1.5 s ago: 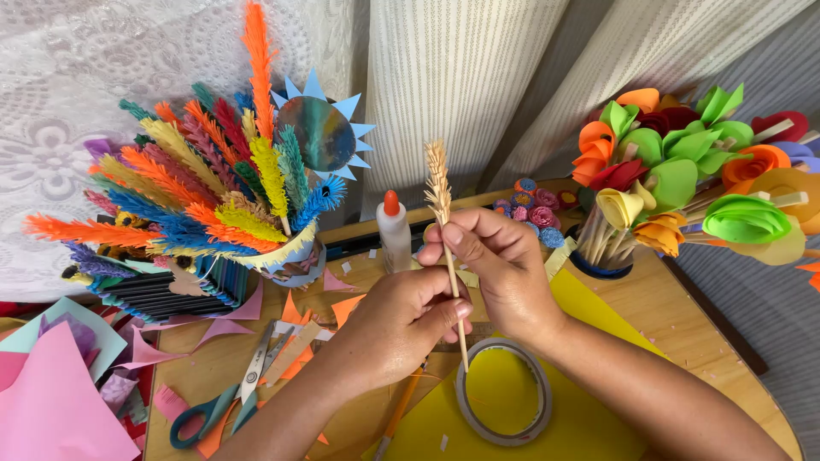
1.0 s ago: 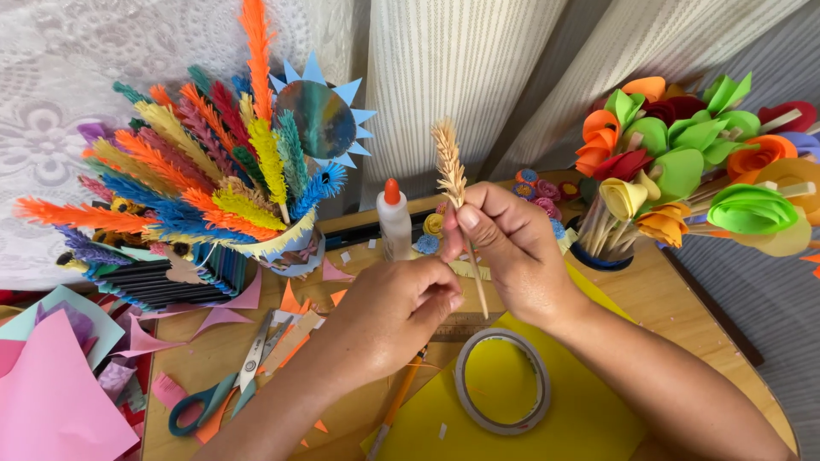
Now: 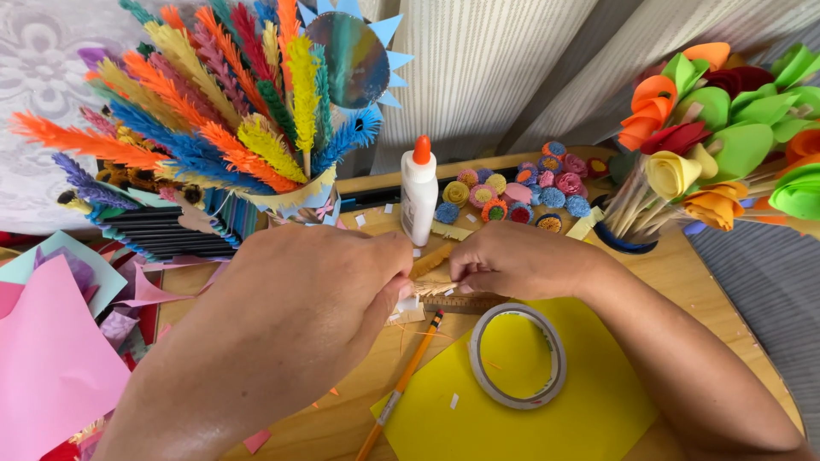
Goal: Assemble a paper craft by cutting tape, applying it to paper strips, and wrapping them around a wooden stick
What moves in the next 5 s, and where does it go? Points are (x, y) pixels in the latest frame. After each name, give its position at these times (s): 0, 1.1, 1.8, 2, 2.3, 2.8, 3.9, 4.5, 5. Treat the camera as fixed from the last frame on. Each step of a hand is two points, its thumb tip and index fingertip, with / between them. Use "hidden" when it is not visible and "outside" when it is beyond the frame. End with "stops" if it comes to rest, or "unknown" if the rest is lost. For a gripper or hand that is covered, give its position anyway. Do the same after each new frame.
wooden stick with beige fringed tip: (461, 289) (477, 287) (538, 315) stops
roll of white tape: (518, 356) (518, 356) (492, 333) (485, 310) (477, 289) (489, 285) (486, 281) (482, 315) (478, 343)
left hand: (399, 285)/(370, 295) (382, 291)/(393, 298) (455, 290)/(451, 290) (449, 272)/(452, 267) (449, 250)/(435, 248) (440, 283)/(452, 276) (491, 345)/(451, 339) (498, 353)/(478, 347) (496, 388)/(477, 393)
right hand: (458, 289)/(469, 294) (478, 285)/(489, 288) (488, 265)/(483, 273) (493, 231)/(464, 237) (504, 239)/(466, 226) (512, 246)/(477, 210) (515, 309)/(484, 231) (495, 317)/(459, 261) (488, 365)/(468, 309)

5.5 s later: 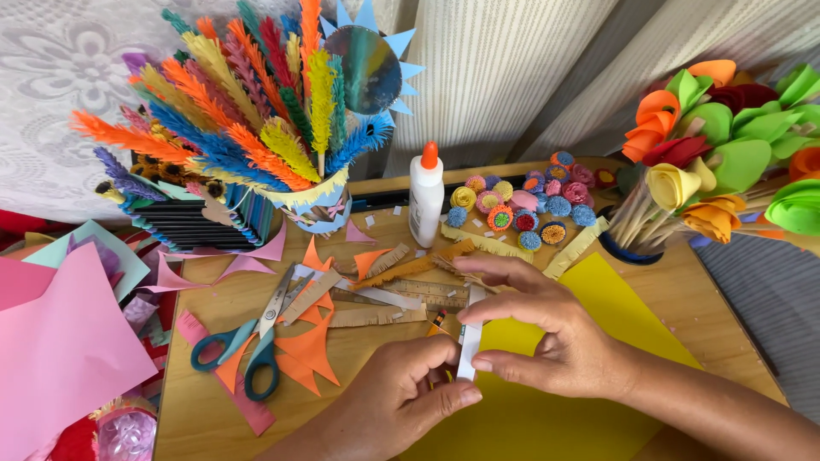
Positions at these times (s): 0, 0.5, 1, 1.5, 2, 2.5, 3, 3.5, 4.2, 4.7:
teal-handled scissors: (260, 329) (260, 329) (260, 329) (260, 329) (260, 331) (256, 334) (229, 324) (379, 330) (422, 314) (421, 314)
left hand: (479, 390)/(463, 390) (477, 396)/(464, 390) (476, 390)/(464, 385) (476, 387)/(468, 381) (258, 374)/(239, 365) (242, 384)/(234, 366) (219, 378)/(195, 358) (321, 372)/(357, 319) (369, 347)/(384, 327) (364, 340)/(377, 326)
right hand: (474, 365)/(461, 323) (478, 357)/(463, 324) (480, 352)/(466, 316) (476, 351)/(461, 315) (478, 350)/(470, 304) (476, 348)/(466, 282) (478, 345)/(468, 297) stops

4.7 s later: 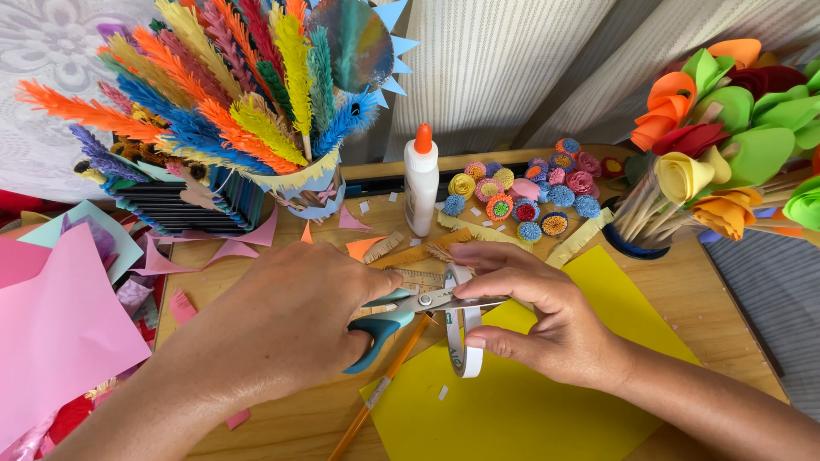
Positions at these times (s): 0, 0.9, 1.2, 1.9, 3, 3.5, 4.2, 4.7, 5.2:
roll of white tape: (464, 321) (465, 321) (466, 316) (460, 367) (481, 376) stops
teal-handled scissors: (409, 306) (406, 304) (366, 299) (356, 290) (401, 308) (448, 369) (451, 382) stops
small piece of white tape: hidden hidden hidden hidden (489, 262) (498, 293) (489, 328) (462, 319) (346, 260)
left hand: (351, 331)/(366, 317) (359, 342)/(376, 303) (317, 343)/(358, 257) (307, 331)/(338, 233) (366, 320)/(390, 259) (408, 388)/(423, 376) (487, 326)/(483, 326) (453, 315)/(456, 323) (339, 268)/(344, 266)
right hand: (470, 339)/(459, 296) (470, 340)/(467, 295) (475, 332)/(475, 247) (451, 418)/(450, 398) (488, 266)/(487, 265) (499, 288)/(526, 254) (487, 326)/(523, 289) (478, 293)/(512, 287) (470, 296)/(455, 297)

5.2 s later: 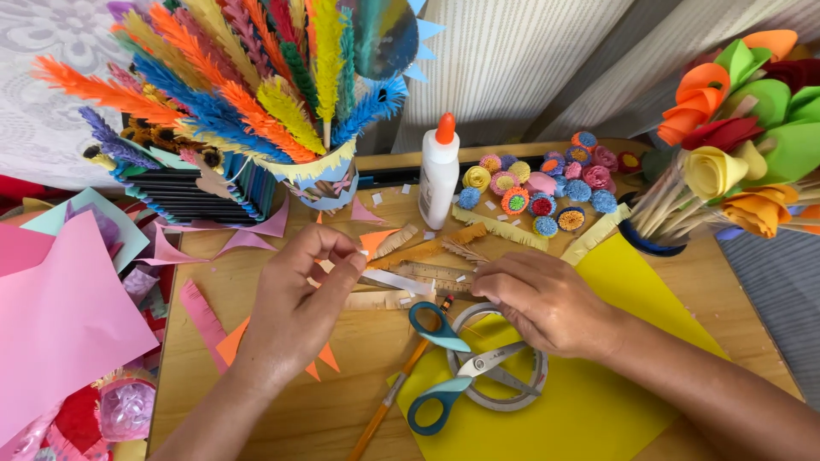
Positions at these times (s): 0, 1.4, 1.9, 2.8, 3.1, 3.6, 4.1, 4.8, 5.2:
short beige fringed paper strip: (381, 300) (385, 287) (514, 307) (500, 283) (498, 275) (527, 292) (530, 290) (523, 290) (523, 291)
small piece of white tape: (363, 252) (357, 240) (461, 259) (472, 215) (480, 235) (493, 269) (507, 302) stops
large curved orange paper scrap: hidden (352, 319) (314, 313) stops
left hand: (356, 260)/(361, 258) (365, 288)/(353, 258) (477, 313)/(457, 271) (472, 281)/(468, 228) (466, 275)/(457, 220) (497, 299)/(488, 300) (495, 297)/(486, 303) stops
right hand: (489, 291)/(473, 291) (505, 290)/(495, 271) (494, 320)/(490, 300) (532, 290)/(493, 245) (552, 292)/(482, 276) (610, 261)/(490, 273) (610, 263)/(490, 271) (599, 270)/(495, 274) (599, 273)/(493, 275)

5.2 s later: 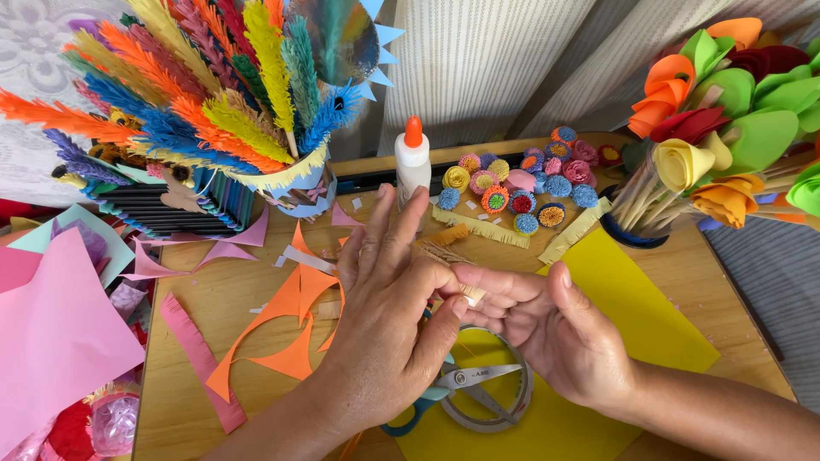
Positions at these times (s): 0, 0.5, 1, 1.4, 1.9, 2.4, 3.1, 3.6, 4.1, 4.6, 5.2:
short beige fringed paper strip: (465, 293) (456, 280) (448, 275) (452, 274) (448, 274) (451, 297) (453, 299) (453, 304) stops
small piece of white tape: (469, 301) (475, 298) (481, 294) (485, 291) (476, 286) hidden hidden hidden (465, 314) stops
left hand: (458, 299)/(448, 304) (464, 296)/(442, 308) (474, 300)/(449, 314) (466, 298)/(440, 244) (447, 278)/(452, 275) (468, 304)/(466, 304) (466, 301)/(455, 307) (457, 308)/(440, 317) (455, 318)/(443, 323) (455, 302)/(441, 314) (455, 311)/(441, 316)
right hand: (562, 269)/(462, 275) (570, 275)/(455, 255) (516, 311)/(466, 259) (495, 293)/(477, 240) (485, 295)/(463, 267) (483, 303)/(479, 305) (478, 304)/(479, 302) (474, 306)/(471, 311) (471, 315)/(474, 317) (477, 303)/(468, 307) (473, 314)/(474, 319)

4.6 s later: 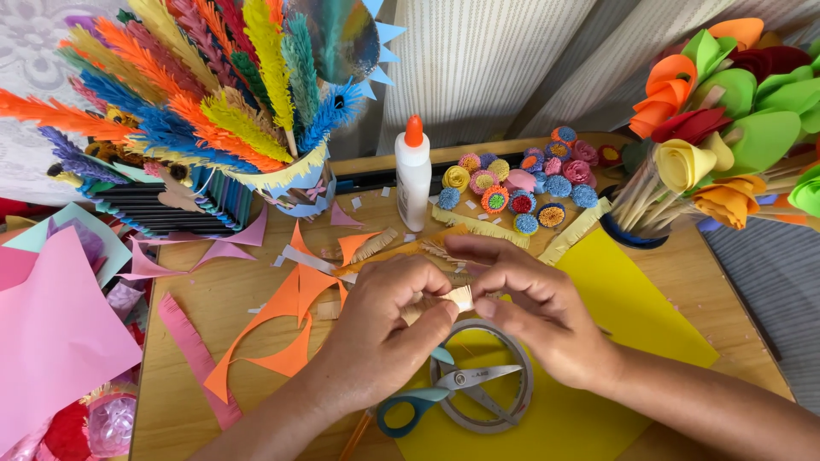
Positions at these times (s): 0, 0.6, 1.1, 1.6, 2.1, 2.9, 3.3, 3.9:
short beige fringed paper strip: (452, 301) (453, 305) (465, 291) (473, 286) (473, 288) (447, 265) (450, 256) (445, 267)
large curved orange paper scrap: (284, 319) (284, 319) (284, 319) (284, 319) (284, 319) (353, 321) (350, 323) (308, 337)
left hand: (456, 302)/(442, 314) (456, 310)/(442, 316) (458, 317)/(462, 306) (456, 310)/(457, 319) (451, 315)/(456, 320) (294, 298)/(315, 306) (297, 287)/(310, 276) (357, 286)/(365, 285)
right hand: (478, 303)/(469, 306) (474, 314)/(475, 319) (480, 302)/(477, 305) (480, 308)/(477, 314) (483, 310)/(477, 316) (490, 277)/(493, 276) (491, 261)/(495, 265) (497, 265)/(485, 267)

